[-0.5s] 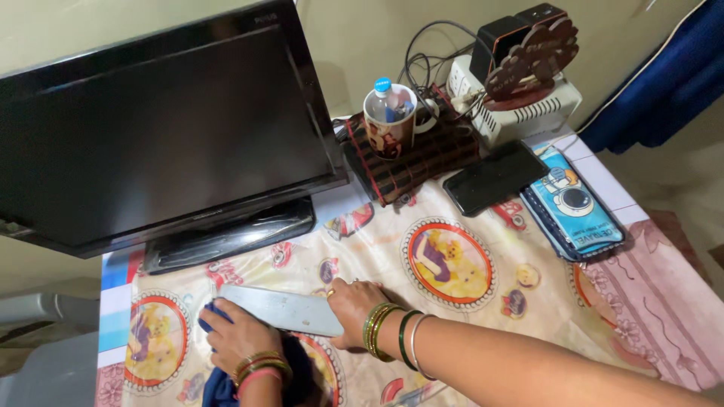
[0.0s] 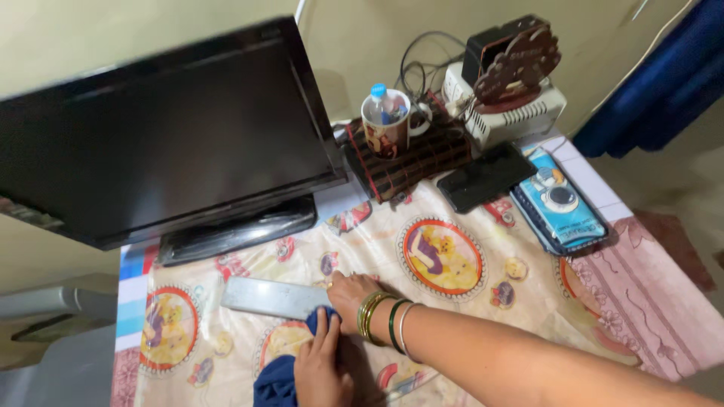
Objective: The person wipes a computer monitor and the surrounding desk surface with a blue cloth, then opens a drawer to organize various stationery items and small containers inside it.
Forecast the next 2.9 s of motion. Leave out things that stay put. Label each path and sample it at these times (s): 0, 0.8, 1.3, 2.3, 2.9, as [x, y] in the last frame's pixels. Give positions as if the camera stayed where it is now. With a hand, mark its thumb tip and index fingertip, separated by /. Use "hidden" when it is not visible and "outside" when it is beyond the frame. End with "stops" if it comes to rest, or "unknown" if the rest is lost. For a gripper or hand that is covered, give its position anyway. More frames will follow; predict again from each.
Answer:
dark blue cloth: [279, 376] [288, 344] [272, 356] [314, 364] [299, 367]
flat light gray rectangular case: [277, 298] [312, 333] [256, 321] [290, 327] [287, 329]
left hand: [333, 360]/[325, 321] [258, 291]/[251, 286] [315, 295]/[307, 291] [284, 334]/[270, 326] [261, 340]/[253, 341]
right hand: [340, 324]/[339, 301] [330, 317]/[322, 350] [328, 307]/[323, 336] [309, 319]/[330, 338] [318, 323]/[327, 334]

